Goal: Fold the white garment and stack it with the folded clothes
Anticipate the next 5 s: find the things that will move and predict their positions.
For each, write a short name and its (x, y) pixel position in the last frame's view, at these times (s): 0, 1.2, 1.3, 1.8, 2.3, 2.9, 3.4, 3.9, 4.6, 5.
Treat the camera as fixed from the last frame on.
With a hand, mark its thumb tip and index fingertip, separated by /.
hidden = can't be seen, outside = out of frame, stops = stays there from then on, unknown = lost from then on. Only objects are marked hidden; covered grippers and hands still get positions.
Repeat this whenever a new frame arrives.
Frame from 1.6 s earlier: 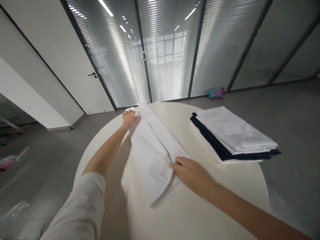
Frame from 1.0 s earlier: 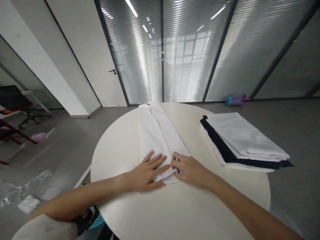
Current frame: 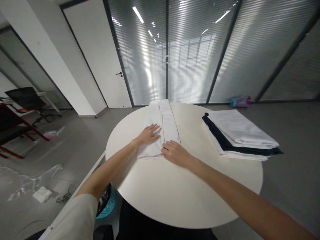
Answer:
white garment: (161, 128) (160, 127) (160, 127) (161, 128) (162, 130) (161, 130) (158, 142) (155, 147) (156, 143) (156, 142)
left hand: (160, 135)/(159, 129) (166, 154)/(171, 144) (166, 153)/(171, 144) (163, 139)/(166, 136) (159, 140)/(162, 133) (138, 160)/(148, 159) (134, 168)/(141, 168) (129, 187)/(139, 183) (136, 166)/(145, 160) (138, 157)/(144, 158)
right hand: (164, 152)/(164, 153) (174, 154)/(177, 154) (175, 154)/(177, 155) (172, 154)/(179, 156) (179, 144)/(177, 146) (190, 157)/(182, 157) (191, 186)/(181, 173) (191, 172)/(175, 168) (182, 164)/(172, 157) (179, 153)/(173, 156)

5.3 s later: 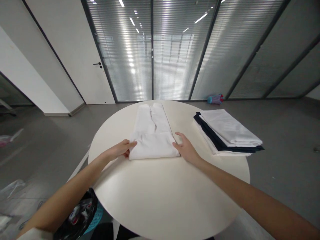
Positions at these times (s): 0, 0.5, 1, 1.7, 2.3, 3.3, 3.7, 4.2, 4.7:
white garment: (154, 133) (154, 133) (154, 134) (156, 131) (156, 131) (156, 131) (156, 131) (157, 130) (139, 118)
left hand: (139, 143)/(132, 149) (140, 142)/(140, 137) (139, 143)/(137, 132) (157, 147)/(157, 137) (160, 135)/(159, 127) (162, 115)/(159, 112) (141, 131)/(139, 132) (158, 170)/(161, 153) (129, 120)/(121, 116)
right hand: (172, 143)/(173, 135) (177, 147)/(176, 139) (177, 147)/(175, 141) (174, 144)/(172, 139) (156, 150)/(159, 138) (150, 158)/(150, 142) (165, 140)/(162, 135) (169, 137)/(167, 134) (169, 139)/(165, 136)

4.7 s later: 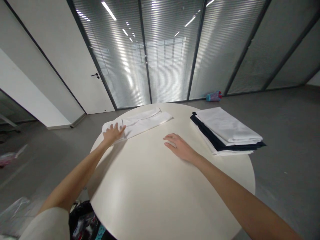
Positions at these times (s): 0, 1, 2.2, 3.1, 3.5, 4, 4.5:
white garment: (136, 124) (141, 174) (160, 154) (161, 156) stops
left hand: (125, 127)/(118, 123) (148, 147)/(152, 141) (146, 121)/(146, 120) (153, 126)/(152, 127) (154, 120)/(154, 121) (170, 120)/(171, 115) (156, 125)/(157, 120)
right hand: (165, 143)/(161, 140) (162, 153)/(158, 146) (169, 121)/(168, 122) (171, 125)/(170, 125) (170, 125)/(170, 126) stops

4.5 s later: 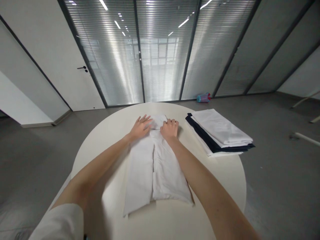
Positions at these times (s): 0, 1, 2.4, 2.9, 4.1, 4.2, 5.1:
white garment: (155, 160) (153, 160) (152, 146) (153, 145) (152, 143) (153, 143) (144, 139)
left hand: (151, 126)/(153, 120) (119, 214)/(141, 193) (136, 150)/(133, 144) (136, 160)/(138, 147) (155, 169)/(158, 150) (156, 174)/(163, 158) (146, 149)/(142, 135)
right hand: (164, 126)/(164, 125) (182, 197)/(171, 190) (174, 152)/(174, 138) (176, 153)/(175, 151) (156, 149)/(160, 137) (158, 146)/(158, 137) (159, 151)/(158, 139)

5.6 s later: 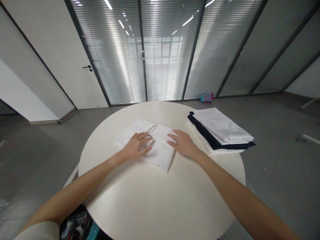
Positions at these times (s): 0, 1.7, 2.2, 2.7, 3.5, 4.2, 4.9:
white garment: (150, 143) (152, 157) (153, 150) (152, 150) (156, 130) (156, 134) (156, 134)
left hand: (151, 147)/(153, 139) (129, 160)/(132, 158) (137, 146)/(130, 133) (147, 137)/(147, 140) (141, 136)/(146, 131) (147, 143)/(151, 137) (149, 132)/(147, 127)
right hand: (167, 141)/(168, 135) (174, 166)/(173, 163) (173, 151)/(174, 143) (149, 140)/(150, 135) (172, 135)/(168, 129) (163, 141)/(161, 134) (160, 128)/(164, 123)

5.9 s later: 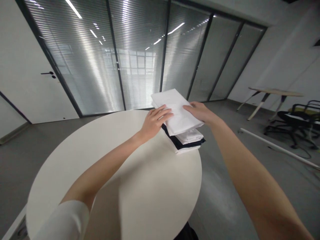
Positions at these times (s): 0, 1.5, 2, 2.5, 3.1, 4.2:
white garment: (176, 112) (178, 128) (151, 117) (150, 114) (147, 113) (147, 113)
stack of folded white and navy clothes: (186, 139) (178, 137) (153, 123) (152, 120) (147, 119) (147, 119)
left hand: (160, 119)/(172, 117) (170, 124)/(162, 118) (147, 116)/(139, 112) (142, 115)/(137, 109) (116, 186)/(123, 164) (117, 187)/(123, 165)
right hand: (182, 107)/(185, 108) (181, 121)/(180, 127) (154, 111)/(156, 115) (154, 107)/(158, 111) (142, 183)/(133, 164) unknown

